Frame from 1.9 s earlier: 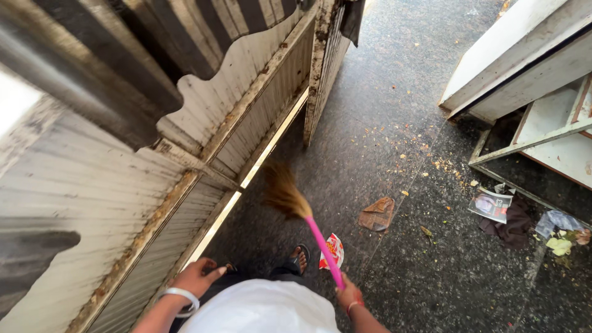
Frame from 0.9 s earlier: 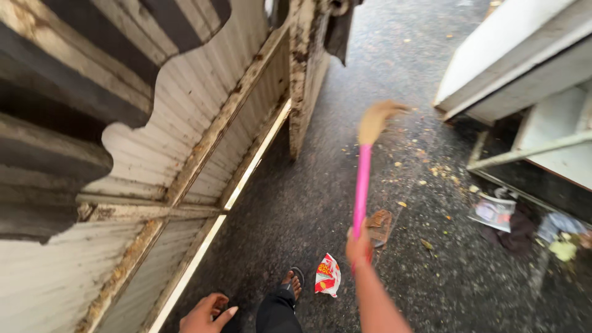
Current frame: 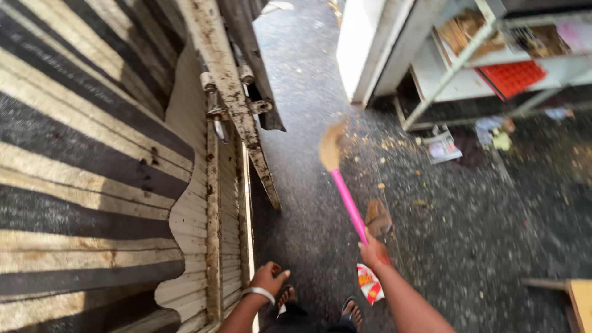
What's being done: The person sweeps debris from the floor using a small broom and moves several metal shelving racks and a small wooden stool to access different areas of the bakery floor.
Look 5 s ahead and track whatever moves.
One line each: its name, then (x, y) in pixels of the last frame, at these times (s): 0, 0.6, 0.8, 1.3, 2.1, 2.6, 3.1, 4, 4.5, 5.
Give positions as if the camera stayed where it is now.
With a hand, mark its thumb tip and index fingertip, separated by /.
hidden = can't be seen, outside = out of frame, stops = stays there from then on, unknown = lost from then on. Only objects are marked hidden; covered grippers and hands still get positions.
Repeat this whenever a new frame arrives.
grass broom with pink handle: (337, 178) (364, 207) (378, 186) (383, 315) (391, 289) (435, 269) (447, 249) (411, 272) outside outside
red and white snack wrapper: (370, 284) (370, 284) (370, 284) (370, 284) (370, 284) (412, 227) (415, 218) (421, 203) stops
brown paper scrap: (378, 218) (378, 218) (378, 218) (378, 218) (378, 218) (378, 218) (404, 144) (391, 145) stops
left hand: (289, 270)/(277, 269) (322, 275)/(312, 270) (328, 288)/(319, 284) (343, 285)/(334, 283) (375, 283)/(367, 280) (397, 283)/(384, 279) (387, 226)/(378, 227) (407, 281)/(400, 277) (421, 274)/(412, 272) outside/(448, 328)
right hand: (358, 243)/(365, 223) (381, 253)/(382, 238) (398, 251)/(404, 235) outside outside outside/(481, 332) outside outside outside outside

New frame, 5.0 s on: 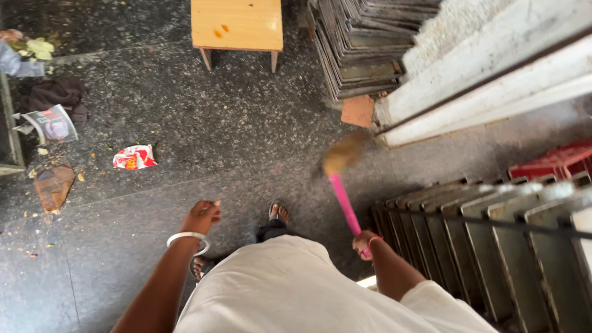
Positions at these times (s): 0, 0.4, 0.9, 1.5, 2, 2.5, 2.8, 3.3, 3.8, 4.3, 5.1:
grass broom with pink handle: (337, 181) (310, 110) (322, 89) (321, 93) (249, 115) (133, 123) (204, 114) (86, 149) (122, 106) (66, 110) outside
red and white snack wrapper: (134, 158) (134, 158) (134, 158) (134, 158) (134, 158) (134, 158) (134, 158) (28, 159) (78, 187) stops
left hand: (220, 203)/(218, 205) (240, 187)/(237, 189) (196, 233)/(196, 236) (207, 178)/(205, 176) (150, 177)/(152, 181) (136, 165)/(140, 171) (112, 181)/(119, 186) (86, 162)/(96, 170) (94, 184)/(103, 190) (92, 145)/(100, 151) (12, 53)/(23, 63)
right hand: (346, 240)/(349, 238) (335, 187)/(338, 183) (332, 127)/(338, 131) (341, 121)/(345, 127) (275, 156)/(282, 156) (209, 164)/(214, 165) (236, 171)/(243, 166) (147, 173)/(157, 169) (202, 145)/(208, 141) (148, 115)/(153, 117) (118, 25)/(124, 22)

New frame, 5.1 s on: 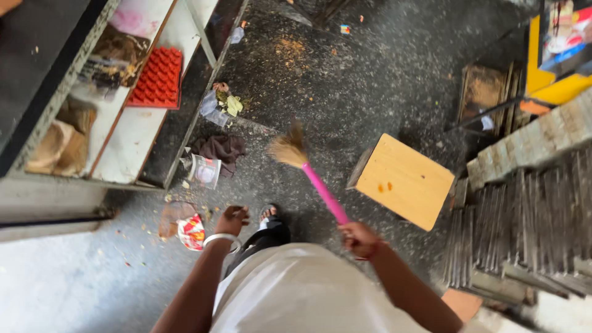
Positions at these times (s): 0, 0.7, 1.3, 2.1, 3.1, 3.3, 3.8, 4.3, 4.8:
grass broom with pink handle: (310, 172) (305, 185) (320, 112) (325, 45) outside outside outside outside outside
left hand: (250, 206)/(249, 206) (278, 156)/(277, 160) (330, 168)/(331, 142) (327, 60)/(316, 62) outside outside outside outside outside
right hand: (339, 226)/(346, 228) (360, 232)/(358, 230) (385, 165)/(392, 163) (410, 4)/outside outside outside outside outside outside

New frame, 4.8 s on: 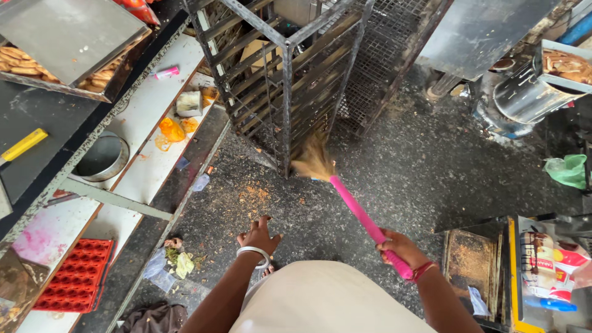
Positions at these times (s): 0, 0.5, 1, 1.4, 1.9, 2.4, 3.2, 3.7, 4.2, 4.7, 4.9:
grass broom with pink handle: (347, 196) (372, 164) (370, 222) (402, 220) (412, 233) (423, 238) (403, 243) (403, 265) (415, 249) (397, 283) (383, 327)
empty metal tray rack: (280, 79) (280, 79) (280, 79) (313, 73) (323, 64) (368, 110) (351, 115) (361, 114) (364, 126) (369, 145) (359, 154)
left hand: (280, 237)/(267, 218) (283, 237)/(270, 218) (297, 193)/(283, 179) (340, 31)/(322, 9) (359, 75)/(337, 86) (384, 198)/(364, 193) (352, 92)/(337, 66) (333, 163)/(318, 159) (352, 115)/(348, 100) (356, 186)/(342, 170) (373, 196)/(354, 177)
right hand: (380, 245)/(376, 228) (370, 201)/(369, 198) (385, 257)/(381, 255) (412, 263)/(407, 256) (424, 280)/(421, 274) (431, 265)/(426, 262) (407, 261)/(403, 262) (409, 288)/(403, 289) (417, 259)/(412, 260) (399, 314)/(394, 311) outside

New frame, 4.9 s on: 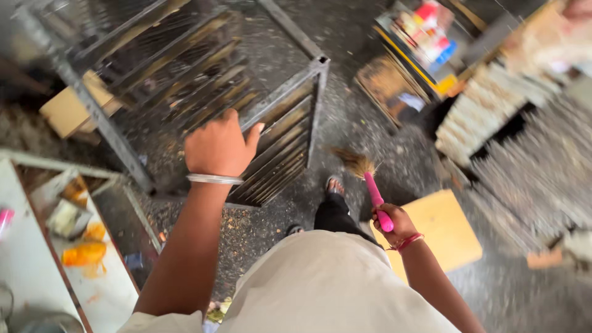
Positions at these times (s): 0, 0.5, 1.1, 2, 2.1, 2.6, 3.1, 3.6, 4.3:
grass broom with pink handle: (372, 187) (425, 275) outside outside outside outside outside outside outside
empty metal tray rack: (208, 106) (246, 125) (318, 232) (445, 271) (465, 278) (491, 317) outside outside outside
left hand: (257, 125)/(229, 128) (295, 136)/(258, 126) (349, 227)/(315, 222) (513, 310)/(478, 256) (539, 332)/(495, 266) outside outside outside outside
right hand: (381, 205)/(376, 207) outside/(432, 314) outside outside outside outside outside outside outside

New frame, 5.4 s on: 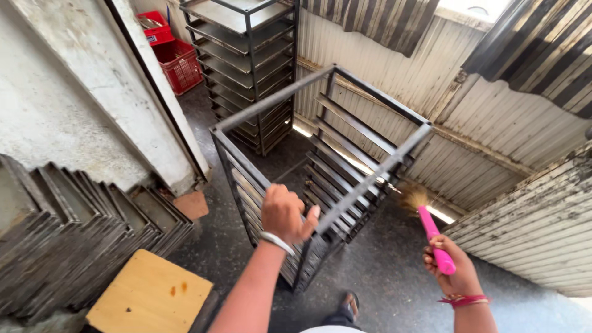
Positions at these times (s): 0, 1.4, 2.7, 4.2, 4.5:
grass broom with pink handle: (428, 225) (375, 116) (345, 45) (223, 224) (146, 277)
empty metal tray rack: (314, 176) (330, 68) (296, 14) hidden hidden
left hand: (318, 208)/(298, 215) (358, 100)/(342, 103) (341, 28)/(321, 34) (230, 254)/(227, 261) (213, 329)/outside
right hand: (439, 241)/(435, 243) (378, 83)/(375, 82) (334, 22)/(333, 24) (196, 204)/(202, 206) (90, 245)/(101, 244)

